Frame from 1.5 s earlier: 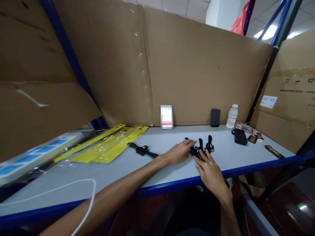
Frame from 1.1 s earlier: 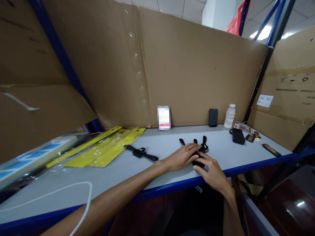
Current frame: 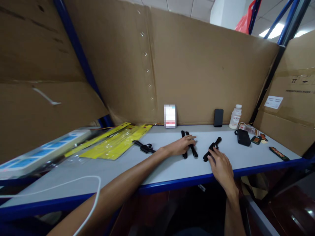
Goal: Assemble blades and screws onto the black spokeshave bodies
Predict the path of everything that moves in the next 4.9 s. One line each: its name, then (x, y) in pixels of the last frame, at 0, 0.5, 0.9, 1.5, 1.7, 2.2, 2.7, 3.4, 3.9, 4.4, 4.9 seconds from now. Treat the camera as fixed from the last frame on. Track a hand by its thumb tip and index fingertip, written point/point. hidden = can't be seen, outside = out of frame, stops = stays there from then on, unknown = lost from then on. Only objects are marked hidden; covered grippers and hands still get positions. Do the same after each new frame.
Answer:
black spokeshave body: (213, 148) (212, 148) (212, 148) (213, 149) (213, 149) (213, 149) (213, 148) (213, 149) (213, 149) (205, 149) (209, 152)
black spokeshave body: (191, 146) (188, 142) (190, 140) (190, 133) stops
black spokeshave body: (184, 144) (182, 142) (183, 138) (185, 132) (181, 136) stops
black spokeshave body: (146, 148) (146, 148) (146, 148) (146, 148) (146, 148) (159, 153) (165, 157) (155, 143) (174, 132) (172, 134) (172, 134)
left hand: (184, 147)/(195, 147) (191, 144)/(193, 146) (186, 145)/(193, 139) (186, 136)/(189, 131) (156, 144)/(166, 139) (161, 154)/(164, 157) (167, 159)/(161, 158) (159, 145)/(156, 141) (181, 138)/(181, 131) (193, 142)/(195, 142) (205, 152)/(201, 152)
right hand: (210, 156)/(209, 150) (209, 156)/(208, 150) (209, 156)/(208, 150) (208, 156)/(208, 150) (207, 157)/(207, 150) (207, 157)/(207, 150) (207, 157)/(207, 150) (207, 157)/(207, 150) (206, 156)/(206, 150) (218, 149)/(214, 143) (216, 157)/(210, 153)

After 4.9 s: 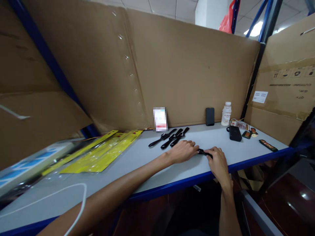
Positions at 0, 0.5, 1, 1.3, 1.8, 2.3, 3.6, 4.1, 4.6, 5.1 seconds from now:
left hand: (198, 151)/(195, 152) (197, 154)/(192, 157) (197, 152)/(192, 154) (194, 146)/(195, 146) (198, 151)/(195, 149) (197, 151)/(190, 153) (197, 149)/(194, 149) (196, 149)/(195, 152) (196, 150)/(199, 152) (194, 151)/(192, 154)
right hand: (209, 155)/(204, 152) (204, 156)/(203, 156) (206, 159)/(207, 159) (208, 153)/(205, 152) (206, 158)/(203, 153) (201, 157)/(203, 158) stops

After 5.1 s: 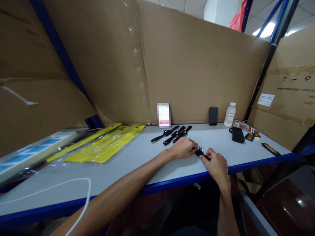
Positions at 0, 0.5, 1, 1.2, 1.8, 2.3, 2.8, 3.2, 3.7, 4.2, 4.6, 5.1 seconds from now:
left hand: (196, 149)/(194, 153) (197, 149)/(199, 149) (197, 149)/(200, 149) (197, 149)/(196, 150) (197, 149)/(199, 148) (197, 149)/(200, 149) (197, 151)/(198, 152) (196, 149)/(193, 151) (197, 149)/(201, 148) stops

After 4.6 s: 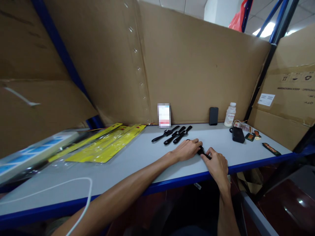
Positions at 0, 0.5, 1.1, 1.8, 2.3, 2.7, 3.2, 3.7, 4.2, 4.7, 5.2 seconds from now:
black spokeshave body: (201, 151) (200, 151) (203, 148) (203, 147) (205, 144) (205, 144) (205, 144) (205, 143) (203, 138) stops
black spokeshave body: (183, 134) (183, 134) (183, 134) (183, 134) (183, 134) (183, 134) (183, 134) (185, 133) (185, 133) (192, 130) (215, 149)
left hand: (199, 148)/(200, 148) (198, 147)/(201, 150) (192, 141)/(194, 143) (193, 143)/(196, 144) (188, 139)/(191, 139) (185, 142)/(190, 142) (183, 134)/(189, 131) (180, 139)/(177, 139) (181, 139)/(180, 135) (187, 135)/(183, 134) (202, 152)/(197, 152)
right hand: (203, 155)/(207, 156) (203, 155)/(206, 156) (210, 155)/(211, 153) (210, 153)/(212, 153) (212, 153)/(212, 148) (212, 153)/(211, 148) (209, 153)/(210, 150) (213, 153)/(212, 148) (213, 151)/(212, 145) (214, 147)/(215, 142) (225, 146)/(219, 147)

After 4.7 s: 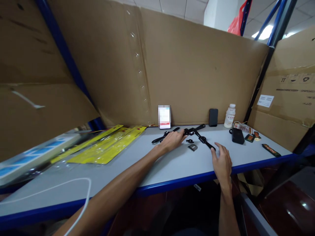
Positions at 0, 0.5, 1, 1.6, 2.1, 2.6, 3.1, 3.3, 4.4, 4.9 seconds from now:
black spokeshave body: (190, 132) (209, 151) (203, 147) stops
left hand: (186, 137)/(182, 136) (202, 154)/(197, 153) (195, 144)/(194, 146) (201, 150)/(199, 149) (199, 148)/(196, 153) (198, 151)/(197, 152) (197, 151)/(197, 152) (198, 148)/(200, 150) (199, 147)/(201, 148) (197, 150)/(198, 153)
right hand: (213, 149)/(215, 143) (224, 148)/(219, 149) (210, 147)/(206, 152) (206, 149)/(203, 152) (202, 151)/(199, 156) (202, 150)/(200, 156) stops

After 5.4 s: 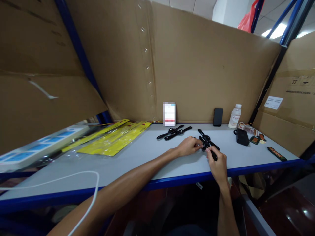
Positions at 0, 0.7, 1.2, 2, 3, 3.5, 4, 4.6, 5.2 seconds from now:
small black cap plate: hidden hidden hidden hidden (200, 149) (191, 150) stops
left hand: (202, 147)/(200, 151) (202, 147)/(201, 151) (203, 145)/(202, 147) (202, 147)/(205, 145) (201, 148)/(200, 151) (187, 140)/(188, 141) (194, 141)/(196, 139) (195, 148)/(196, 148) (194, 146)/(194, 145)
right hand: (208, 149)/(205, 154) (208, 149)/(206, 154) (208, 149)/(206, 154) (208, 149)/(206, 154) (207, 149)/(204, 154) (207, 149)/(205, 153) (210, 153)/(212, 149) (211, 155)/(209, 149) (210, 154)/(207, 150)

